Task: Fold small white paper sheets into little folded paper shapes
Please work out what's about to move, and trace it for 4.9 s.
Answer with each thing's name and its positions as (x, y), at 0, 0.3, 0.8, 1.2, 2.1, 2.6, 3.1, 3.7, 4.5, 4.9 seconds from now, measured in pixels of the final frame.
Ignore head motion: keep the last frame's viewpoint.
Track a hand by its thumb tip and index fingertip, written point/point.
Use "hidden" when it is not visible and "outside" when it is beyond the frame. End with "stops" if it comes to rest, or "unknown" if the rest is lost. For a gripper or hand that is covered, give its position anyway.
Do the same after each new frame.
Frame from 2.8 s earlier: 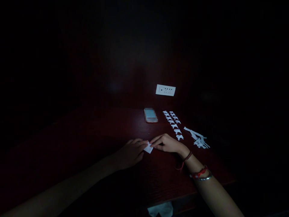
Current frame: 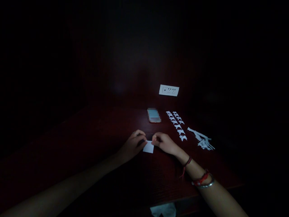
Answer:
left hand: (146, 142)/(147, 143) (146, 141)/(147, 144) (145, 143)/(147, 146) (144, 141)/(146, 145) (148, 153)/(149, 143) (145, 145)/(148, 141) (142, 141)/(147, 132) (142, 143)/(146, 142) (145, 149)/(146, 144) (144, 147)/(148, 141)
right hand: (153, 143)/(153, 143) (152, 142)/(150, 144) (151, 144)/(149, 146) (153, 144)/(154, 146) (152, 147)/(149, 143) (151, 149)/(149, 145) (152, 143)/(151, 143) (157, 141)/(154, 140) (155, 145)/(152, 143) (155, 145)/(152, 143)

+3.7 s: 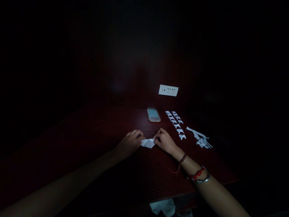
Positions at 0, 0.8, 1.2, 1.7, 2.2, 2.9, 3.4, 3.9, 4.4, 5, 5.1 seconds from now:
small white paper sheet: (148, 143) (150, 146) (149, 146) (150, 146) (150, 146) (150, 147) (151, 147) (149, 144) (151, 149) stops
left hand: (141, 142)/(145, 141) (145, 148)/(146, 143) (144, 146)/(148, 140) (143, 145)/(145, 143) (141, 142)/(141, 142) (140, 145)/(143, 146) (142, 146)/(145, 143) (143, 145)/(146, 138) (145, 146)/(149, 131) (142, 145)/(148, 139) (143, 145)/(147, 139)
right hand: (156, 140)/(153, 139) (154, 144)/(151, 142) (154, 144)/(151, 142) (155, 144)/(152, 143) (157, 141)/(157, 142) (158, 149)/(153, 144) (153, 152)/(151, 139) (152, 148)/(150, 130) (153, 145)/(149, 130) (153, 145)/(150, 137) (153, 146)/(151, 138)

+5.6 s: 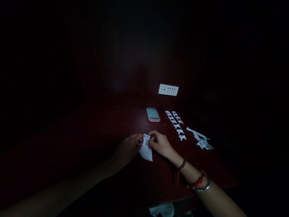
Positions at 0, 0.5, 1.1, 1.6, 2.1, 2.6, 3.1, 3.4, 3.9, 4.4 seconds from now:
small white paper sheet: (146, 148) (146, 148) (144, 150) (144, 151) (144, 152) (146, 142) (146, 136) stops
left hand: (141, 143)/(145, 139) (141, 142)/(143, 140) (140, 141)/(141, 142) (143, 141)/(142, 143) (138, 142)/(143, 142) (141, 141)/(143, 137) (143, 138)/(145, 134) stops
right hand: (151, 142)/(148, 136) (150, 140)/(147, 138) (150, 143)/(148, 139) (148, 143)/(147, 142) (146, 147)/(145, 145) (149, 140)/(148, 136) (150, 137)/(147, 133) (150, 136)/(146, 133) stops

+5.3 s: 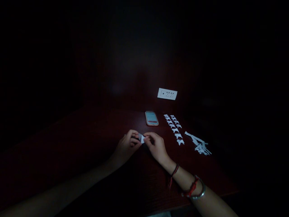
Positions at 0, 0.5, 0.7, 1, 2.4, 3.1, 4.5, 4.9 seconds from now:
small white paper sheet: (141, 139) (141, 143) (137, 145) (135, 145) (142, 152) (138, 150) (141, 148) (140, 151)
left hand: (140, 142)/(139, 135) (137, 138)/(139, 140) (137, 138)/(139, 140) (135, 139)/(136, 139) (140, 142)/(141, 146) (136, 138)/(136, 141) (135, 143)/(136, 142) (136, 145)/(137, 144)
right hand: (147, 139)/(143, 136) (146, 140)/(143, 139) (147, 139)/(145, 141) (147, 141)/(146, 137) (144, 143)/(142, 145) (143, 147)/(138, 139) (147, 144)/(148, 130) (145, 151)/(142, 132)

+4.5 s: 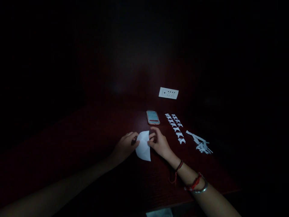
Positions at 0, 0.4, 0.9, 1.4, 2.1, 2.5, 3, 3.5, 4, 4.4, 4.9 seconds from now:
small white paper sheet: (144, 146) (143, 149) (143, 149) (144, 151) (144, 147) (142, 148) (143, 149) (143, 153) (142, 154) (142, 154) (143, 149)
left hand: (138, 140)/(139, 140) (138, 143)/(140, 142) (139, 148)/(143, 137) (140, 148)/(143, 133) (139, 145)/(141, 128) (136, 149)/(141, 128) (140, 144)/(140, 131) (138, 149)/(142, 133) (136, 147)/(139, 145) (135, 148)/(140, 144) (140, 144)/(139, 138)
right hand: (150, 142)/(150, 129) (148, 149)/(145, 130) (149, 149)/(143, 132) (148, 147)/(144, 132) (148, 146)/(146, 130) (147, 146)/(144, 133) (147, 141)/(142, 140) (144, 146)/(141, 145) (143, 147)/(140, 147) (143, 148)/(141, 148) (145, 146)/(142, 143)

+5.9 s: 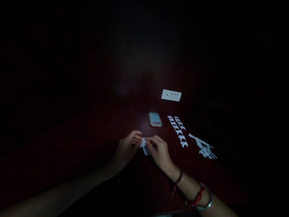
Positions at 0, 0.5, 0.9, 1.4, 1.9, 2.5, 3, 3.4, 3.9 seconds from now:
small white paper sheet: (144, 145) (145, 145) (144, 146) (144, 146) (145, 148) (146, 151) (145, 151) (145, 153) (146, 154)
left hand: (142, 140)/(143, 136) (143, 142)/(144, 134) (143, 143)/(145, 130) (143, 143)/(146, 131) (145, 143)/(148, 132) (146, 145)/(147, 133) (144, 143)/(145, 137) (144, 144)/(144, 143) (144, 145)/(145, 148)
right hand: (149, 143)/(144, 140) (150, 142)/(145, 141) (149, 143)/(145, 142) (149, 143)/(146, 143) (149, 143)/(147, 145) (150, 143)/(148, 145) (148, 146)/(146, 141) (149, 145)/(146, 146) (150, 144)/(148, 147)

